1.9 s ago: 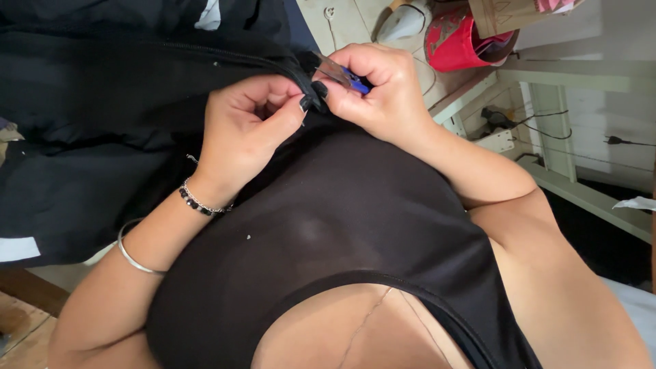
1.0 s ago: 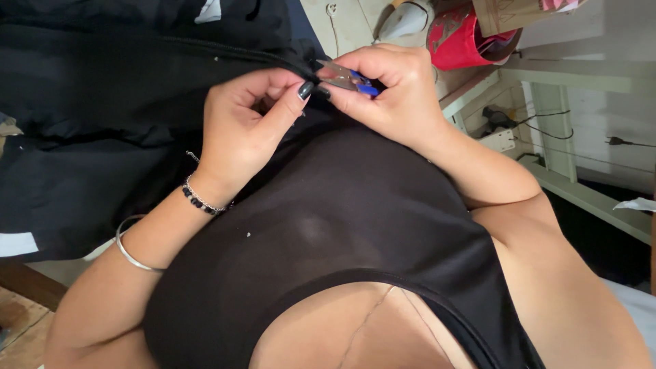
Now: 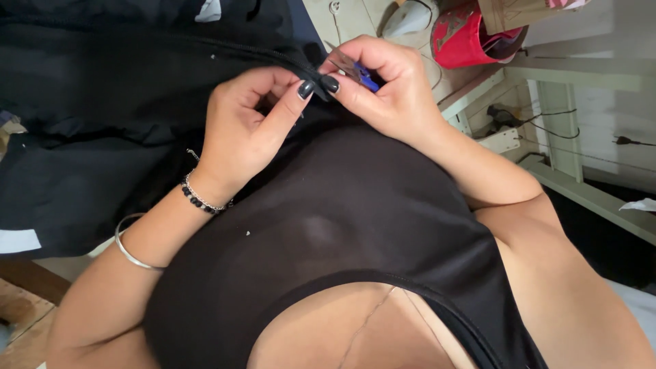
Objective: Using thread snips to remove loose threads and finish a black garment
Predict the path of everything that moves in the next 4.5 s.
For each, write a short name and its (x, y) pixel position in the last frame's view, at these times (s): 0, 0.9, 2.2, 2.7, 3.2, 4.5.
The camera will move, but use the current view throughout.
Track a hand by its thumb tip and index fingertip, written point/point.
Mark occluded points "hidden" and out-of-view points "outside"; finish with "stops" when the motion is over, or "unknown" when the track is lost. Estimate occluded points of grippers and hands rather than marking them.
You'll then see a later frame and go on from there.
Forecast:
blue-handled thread snips: (355, 70) (351, 75) (380, 56) (376, 16) (385, 55) (373, 76)
black zippered garment: (154, 80) (156, 80) (120, 78) (124, 76) (105, 80) (136, 107)
left hand: (308, 88)/(306, 97) (313, 95)/(312, 105) (298, 39)/(294, 45) (289, 54)/(287, 54) (266, 47)/(270, 41) (298, 89)/(292, 118)
right hand: (329, 84)/(328, 73) (337, 76)/(335, 74) (346, 78)/(344, 36) (356, 32)/(344, 31) (353, 66)/(350, 58) (331, 74)/(333, 62)

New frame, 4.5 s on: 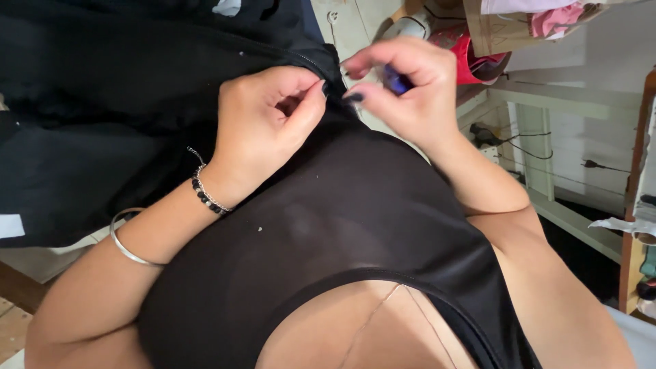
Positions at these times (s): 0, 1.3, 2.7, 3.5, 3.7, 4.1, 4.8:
blue-handled thread snips: (392, 78) (357, 80) (374, 90) (372, 58) (372, 65) (377, 60) (360, 94)
black zippered garment: (154, 87) (150, 62) (146, 67) (160, 66) (159, 60) (169, 56) (159, 65)
left hand: (318, 85)/(309, 112) (320, 60)/(315, 87) (319, 72)/(313, 85) (324, 79)/(319, 102) (329, 77)/(319, 96) (333, 72)/(314, 102) (325, 64)/(314, 101)
right hand: (352, 72)/(353, 61) (373, 84)/(350, 102) (366, 79)/(356, 97) (344, 67)/(343, 66) (348, 71)/(344, 64) (350, 67)/(348, 67) (372, 95)/(366, 127)

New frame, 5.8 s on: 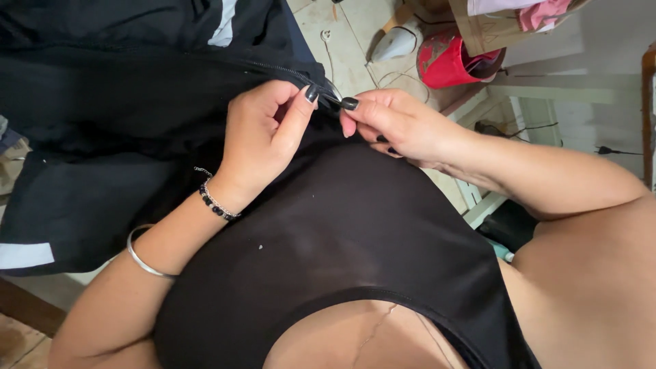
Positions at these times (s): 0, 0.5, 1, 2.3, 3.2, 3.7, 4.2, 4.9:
blue-handled thread snips: (338, 103) (338, 103) (344, 86) (357, 79) (340, 109) (338, 109) (336, 113) (371, 95)
black zippered garment: (159, 100) (157, 98) (149, 102) (159, 104) (162, 125) (156, 119) (160, 116) (151, 108)
left hand: (308, 89)/(303, 120) (310, 89)/(308, 116) (305, 97)/(301, 117) (310, 95)/(300, 118) (308, 99)/(301, 118) stops
right hand: (349, 103)/(349, 133) (344, 102)/(345, 138) (327, 92)/(323, 86) (338, 83)/(334, 86) (352, 109)/(354, 143) (350, 110)/(350, 143) (345, 111)/(358, 140) (338, 103)/(337, 83)

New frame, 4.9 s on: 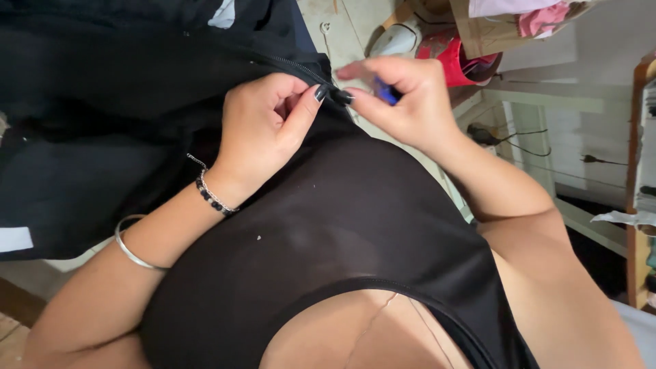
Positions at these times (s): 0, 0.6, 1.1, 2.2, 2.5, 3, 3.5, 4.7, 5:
blue-handled thread snips: (381, 88) (359, 94) (367, 71) (348, 93) (347, 93) (342, 94) (343, 93) (374, 110) (356, 78)
black zippered garment: (154, 87) (158, 83) (166, 81) (161, 92) (158, 94) (160, 94) (163, 92) (156, 92) (157, 85)
left hand: (318, 90)/(308, 114) (319, 98)/(308, 122) (324, 100)/(321, 111) (318, 90)/(313, 111) (319, 90)/(314, 109) (320, 92)/(318, 103) (320, 93)/(317, 103) (314, 94)/(311, 110) (312, 95)/(312, 112)
right hand: (347, 94)/(347, 73) (345, 94)/(341, 88) (339, 84)/(339, 92) (363, 90)/(349, 125) (360, 92)/(349, 125) (350, 98)/(349, 122) (354, 95)/(363, 127) (363, 100)/(362, 118) (335, 84)/(333, 77)

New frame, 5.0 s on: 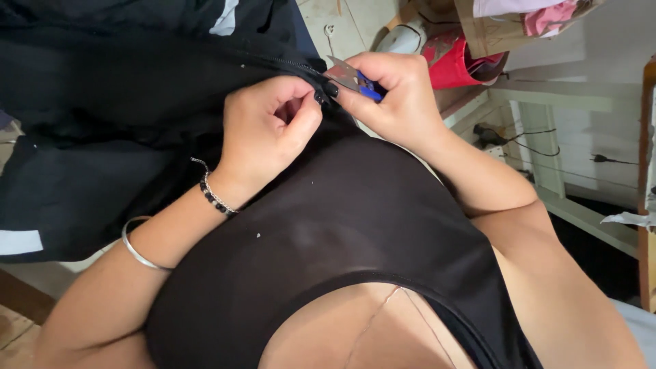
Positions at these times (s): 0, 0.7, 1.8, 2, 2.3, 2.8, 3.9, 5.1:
blue-handled thread snips: (355, 80) (370, 79) (381, 73) (385, 65) (380, 64) (378, 77) (361, 90) (352, 100)
black zippered garment: (157, 90) (162, 89) (160, 85) (160, 84) (159, 83) (162, 86) (164, 110) (164, 103)
left hand: (311, 98)/(311, 114) (321, 99)/(316, 115) (313, 73)/(311, 53) (304, 69)/(312, 52) (302, 79)/(310, 66) (299, 91)/(309, 76) (310, 102)/(295, 127) (311, 101)/(302, 122)
right hand: (334, 86)/(332, 79) (342, 83)/(341, 83) (360, 76)/(354, 72) (366, 65)/(356, 67) (361, 66)/(352, 69) (349, 84)/(347, 83) (335, 91)/(341, 93) (337, 96)/(333, 88)

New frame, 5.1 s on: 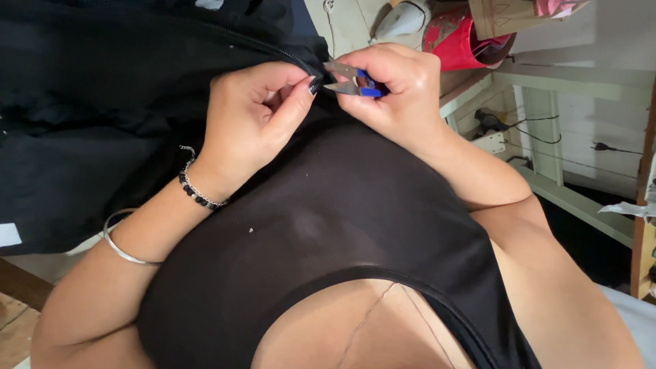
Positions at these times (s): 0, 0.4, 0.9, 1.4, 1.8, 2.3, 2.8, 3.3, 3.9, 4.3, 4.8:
blue-handled thread snips: (356, 82) (356, 70) (357, 68) (384, 15) outside (411, 38) (388, 51) (385, 75) (376, 83) (375, 59) (373, 79)
black zippered garment: (149, 82) (152, 80) (143, 72) (181, 66) (213, 61) (203, 69) (242, 75) (172, 80) (172, 79) (169, 73) (166, 67)
left hand: (312, 82)/(302, 106) (311, 85)/(301, 104) (317, 86)/(327, 80) (208, 66)/(200, 39) (161, 28)/(129, 10) unknown
right hand: (340, 78)/(336, 69) (340, 76)/(336, 71) (326, 81)/(333, 47) (363, 26)/(352, 30) outside (381, 48)/(381, 39) (354, 58)/(355, 54) (356, 79)/(352, 73) (353, 85)/(347, 78) (352, 73)/(346, 77) (356, 86)/(354, 70)

